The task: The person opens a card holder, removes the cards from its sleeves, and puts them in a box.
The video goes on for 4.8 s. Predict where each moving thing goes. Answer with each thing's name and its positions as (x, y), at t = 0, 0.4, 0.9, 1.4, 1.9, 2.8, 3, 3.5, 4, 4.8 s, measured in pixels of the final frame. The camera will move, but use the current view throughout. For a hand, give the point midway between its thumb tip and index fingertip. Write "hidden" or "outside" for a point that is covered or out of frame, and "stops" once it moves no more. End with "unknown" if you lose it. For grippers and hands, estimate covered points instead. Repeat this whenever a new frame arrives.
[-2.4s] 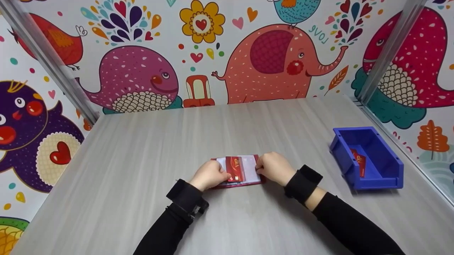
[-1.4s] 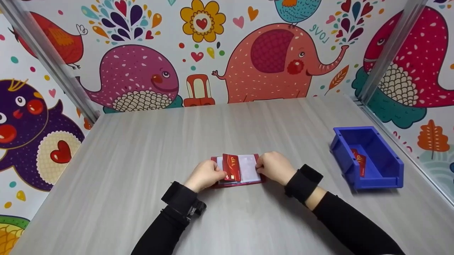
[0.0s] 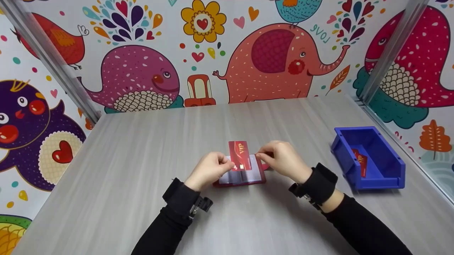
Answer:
red VIP card: (240, 156) (245, 157) (247, 157) (250, 157) (283, 143) (361, 136) (369, 138) (365, 151) (363, 157) (363, 157)
left hand: (231, 170) (235, 172) (238, 173) (239, 175) (219, 171) (215, 177) stops
right hand: (257, 160) (254, 162) (256, 164) (259, 163) (292, 149) (370, 142) (380, 144) (383, 150) (378, 145) (331, 144)

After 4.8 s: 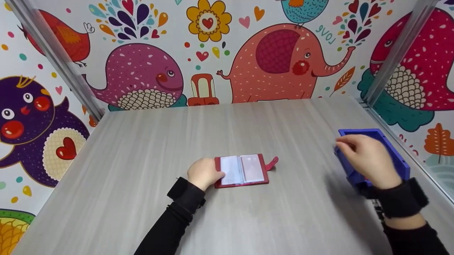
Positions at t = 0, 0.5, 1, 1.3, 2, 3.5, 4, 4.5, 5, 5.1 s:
right hand: (335, 145) (290, 160) (268, 171) (263, 175) (262, 177) (253, 181) (248, 180) stops

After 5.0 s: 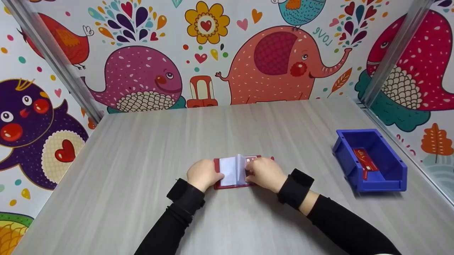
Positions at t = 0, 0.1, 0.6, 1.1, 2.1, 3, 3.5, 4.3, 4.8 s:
left hand: (217, 178) (218, 178) (236, 177) (239, 184) (234, 181) (219, 180) stops

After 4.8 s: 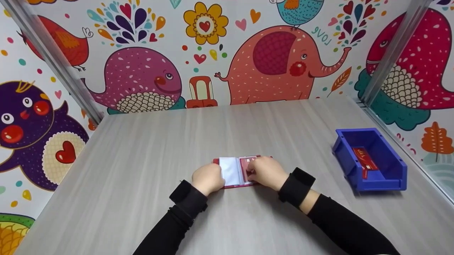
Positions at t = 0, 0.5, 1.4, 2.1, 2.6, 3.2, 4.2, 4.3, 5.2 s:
left hand: (218, 183) (218, 183) (218, 183) (219, 182) (219, 183) (218, 183) (232, 176) (233, 176) (237, 179)
right hand: (249, 180) (250, 180) (249, 178) (257, 169) (259, 171) stops

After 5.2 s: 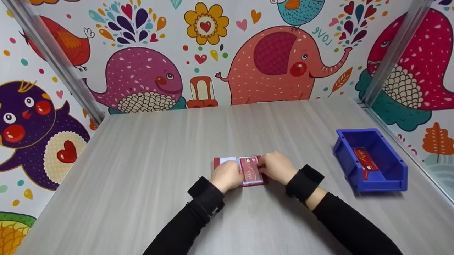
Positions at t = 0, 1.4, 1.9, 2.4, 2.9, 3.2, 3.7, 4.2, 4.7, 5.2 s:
red VIP card: (250, 169) (250, 170) (250, 169) (248, 169) (243, 170) (240, 170) (237, 170) (234, 168) (237, 164) (242, 161)
left hand: (237, 179) (239, 180) (242, 179) (240, 179) (234, 179) (230, 180) (226, 180) (222, 178) (228, 176) (232, 174)

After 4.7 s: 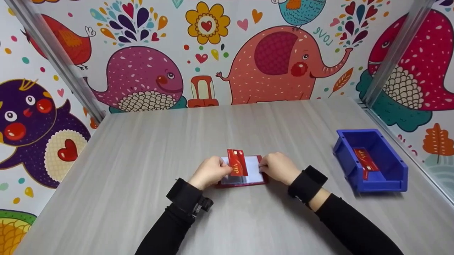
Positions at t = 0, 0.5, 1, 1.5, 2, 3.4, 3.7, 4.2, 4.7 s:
red VIP card: (238, 163) (242, 160) (247, 160) (249, 160) (254, 156) (367, 132) (372, 143) (364, 159) (364, 159)
left hand: (228, 176) (233, 174) (238, 174) (239, 175) (235, 173) (218, 176) stops
right hand: (260, 171) (259, 164) (255, 164) (256, 165) (263, 162) (378, 135) (392, 138) (373, 132) (339, 137)

